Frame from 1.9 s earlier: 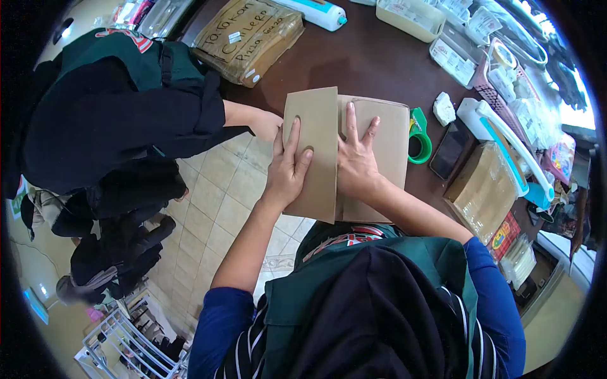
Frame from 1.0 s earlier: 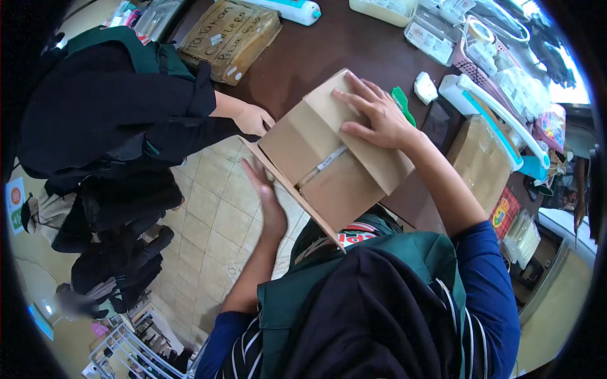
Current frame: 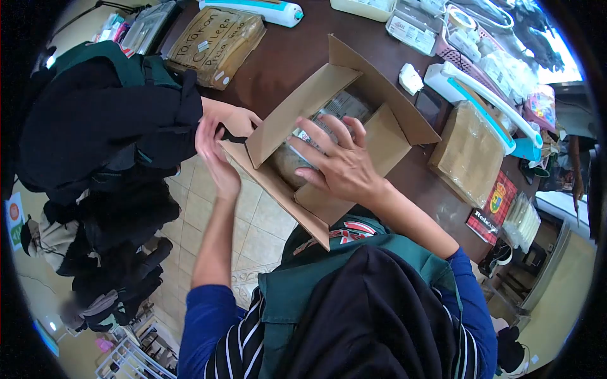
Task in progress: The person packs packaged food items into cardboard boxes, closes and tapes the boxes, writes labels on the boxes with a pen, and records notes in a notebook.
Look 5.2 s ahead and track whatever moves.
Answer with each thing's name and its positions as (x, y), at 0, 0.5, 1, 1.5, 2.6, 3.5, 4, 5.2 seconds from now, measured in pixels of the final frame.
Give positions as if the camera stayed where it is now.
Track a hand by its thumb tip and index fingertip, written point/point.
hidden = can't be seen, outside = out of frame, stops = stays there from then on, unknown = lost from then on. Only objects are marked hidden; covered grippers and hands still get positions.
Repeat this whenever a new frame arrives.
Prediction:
plain cardboard box with taped seam: (327, 142) (342, 129) (335, 137) (332, 138) (345, 140) (341, 144) (331, 143) (335, 144)
green tape dispenser with yellow tape: (386, 94) (386, 94) (386, 94) (386, 94) (390, 91) (369, 139) (368, 138) (323, 141)
left hand: (211, 150)/(217, 113) (307, 172)/(286, 128) (321, 172)/(308, 136) (340, 166)/(322, 95) (356, 172)/(350, 125) (331, 143)/(327, 120) (328, 130)/(337, 132) (279, 124)/(275, 130)
right hand: (300, 168)/(298, 143) (313, 170)/(304, 150) (393, 117)/(385, 93) (363, 143)/(358, 118) (378, 103)/(389, 82) (383, 167)/(381, 118) (390, 167)/(378, 117) (340, 166)/(320, 122)

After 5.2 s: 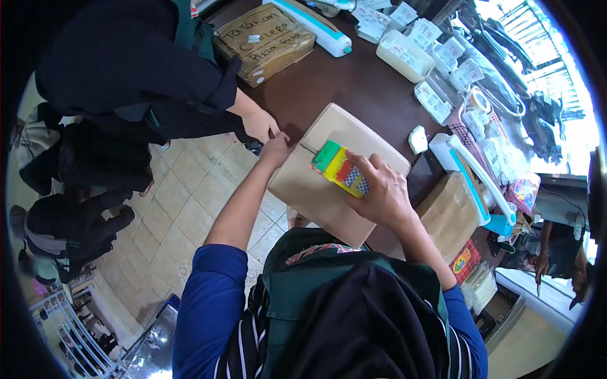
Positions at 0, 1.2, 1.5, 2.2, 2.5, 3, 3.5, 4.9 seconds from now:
plain cardboard box with taped seam: (337, 175) (365, 178) (360, 177) (365, 178) (351, 173) (355, 178) (334, 167) hidden
green tape dispenser with yellow tape: (343, 170) (398, 231) (385, 219) (462, 231) stops
left hand: (295, 140)/(288, 144) (387, 199)/(398, 162) (387, 220)/(381, 205) (356, 156)/(359, 120) (321, 141)/(319, 141) (316, 135)/(331, 144) (314, 126)/(309, 130) unknown
right hand: (353, 195)/(351, 153) (403, 247)/(409, 227) (396, 234)/(394, 218) (405, 212)/(432, 193) (361, 184)/(384, 167) (388, 176)/(407, 180) (431, 284)/(431, 281) (438, 283)/(445, 282)

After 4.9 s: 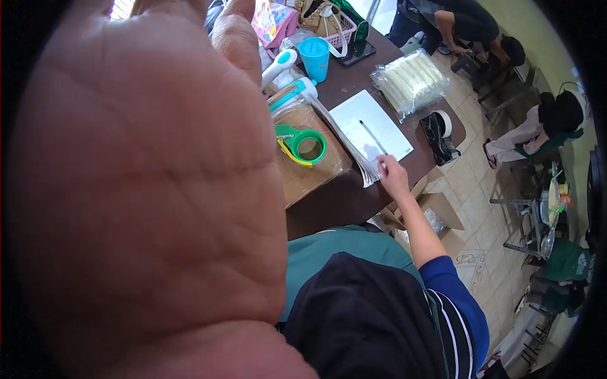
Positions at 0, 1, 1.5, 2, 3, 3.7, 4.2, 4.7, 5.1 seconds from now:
plain cardboard box with taped seam: hidden (221, 285) (218, 292) stops
black ballpoint pen: (373, 137) (397, 130) (179, 290) (179, 296) (178, 293) (179, 292) (180, 290) stops
right hand: (378, 169)/(379, 157) (373, 113)/(372, 119) (178, 303)/(180, 299) (177, 304)/(182, 300) (177, 298)/(181, 297) (177, 297)/(181, 297) (178, 295)/(183, 295) stops

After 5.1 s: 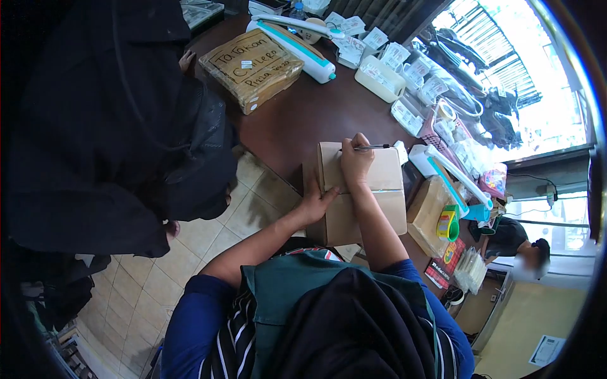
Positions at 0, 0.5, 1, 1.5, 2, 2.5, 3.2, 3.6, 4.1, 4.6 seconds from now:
plain cardboard box with taped seam: (358, 193) (358, 193) (340, 184) (326, 204) (329, 266) (351, 322) (392, 337) (391, 338) (373, 327) (367, 322)
black ballpoint pen: (365, 148) (367, 147) (368, 190) (368, 231) (364, 306) (369, 364) (397, 369) (391, 362) (373, 347) (377, 330)
left hand: (337, 188)/(315, 167) (337, 188)/(314, 165) (329, 185)/(326, 191) (330, 184)/(314, 181) (327, 260)/(320, 258) (365, 329)/(356, 319) (418, 342)/(416, 332) (410, 341)/(410, 334) (391, 330)/(392, 323) (391, 327)/(392, 325)
right hand: (348, 140)/(354, 149) (350, 140)/(355, 148) (418, 170)/(414, 174) (375, 229)/(371, 236) (368, 306)/(368, 306) (375, 361)/(372, 363) (405, 362)/(396, 367) (397, 357)/(390, 360) (378, 343)/(372, 345) (380, 327)/(376, 330)

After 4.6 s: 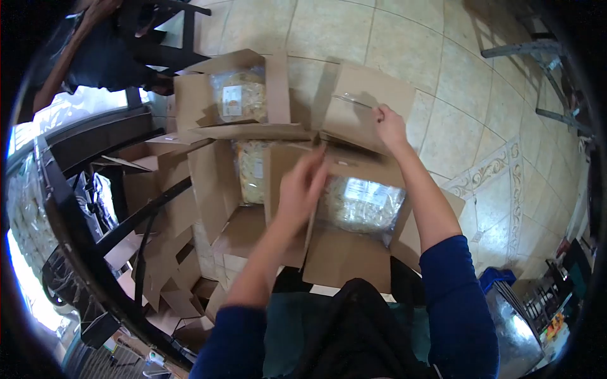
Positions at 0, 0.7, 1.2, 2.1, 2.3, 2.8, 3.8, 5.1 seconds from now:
black ballpoint pen: (378, 117) (271, 90) (558, 160) hidden hidden outside hidden (163, 372)
cardboard box with spread flaps: (235, 98) (224, 102) (362, 37) outside outside outside outside outside
plastic-wrapped pizza base: (240, 98) (236, 101) (395, 59) outside outside outside outside (192, 370)
left hand: (325, 171)/(320, 152) (284, 295)/(277, 277) (311, 319)/(294, 300) outside outside outside outside outside
right hand: (367, 114)/(378, 117) (265, 95)/(270, 100) (543, 149)/(532, 158) unknown

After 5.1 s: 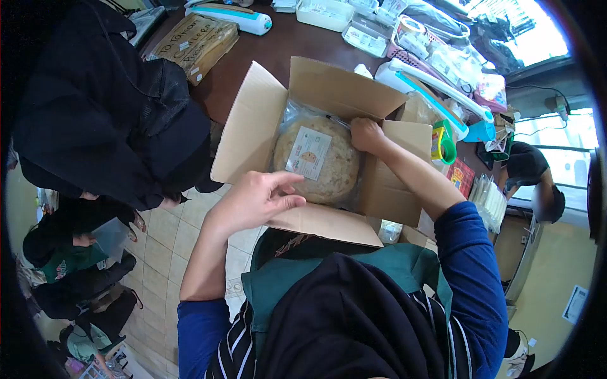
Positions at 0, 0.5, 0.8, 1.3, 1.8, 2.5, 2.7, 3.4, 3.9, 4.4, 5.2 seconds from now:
black ballpoint pen: (341, 122) (346, 121) (361, 123) (372, 121) (388, 21) (80, 240) (90, 259) (134, 314) (268, 212) (509, 42) (336, 132)
plastic-wrapped pizza base: (316, 159) (319, 159) (320, 159) (325, 152) (288, 113) (158, 340) (192, 376) outside (142, 329) (230, 70) (321, 155)
left hand: (299, 203)/(299, 179) (293, 148)/(291, 128) (287, 124)/(283, 115) (293, 113)/(292, 106) (179, 78)/(177, 81) (155, 362)/(157, 352) (166, 368)/(168, 363) outside outside (29, 161)/(54, 132) (299, 178)/(303, 162)
right hand: (356, 135)/(357, 131) (358, 137)/(362, 132) (370, 142)/(372, 137) (376, 138)/(376, 134) (379, 60)/(379, 65) (94, 256)/(96, 250) (187, 378)/(195, 371) (163, 330)/(169, 327) (140, 201)/(144, 187) (435, 5)/outside (354, 135)/(351, 127)

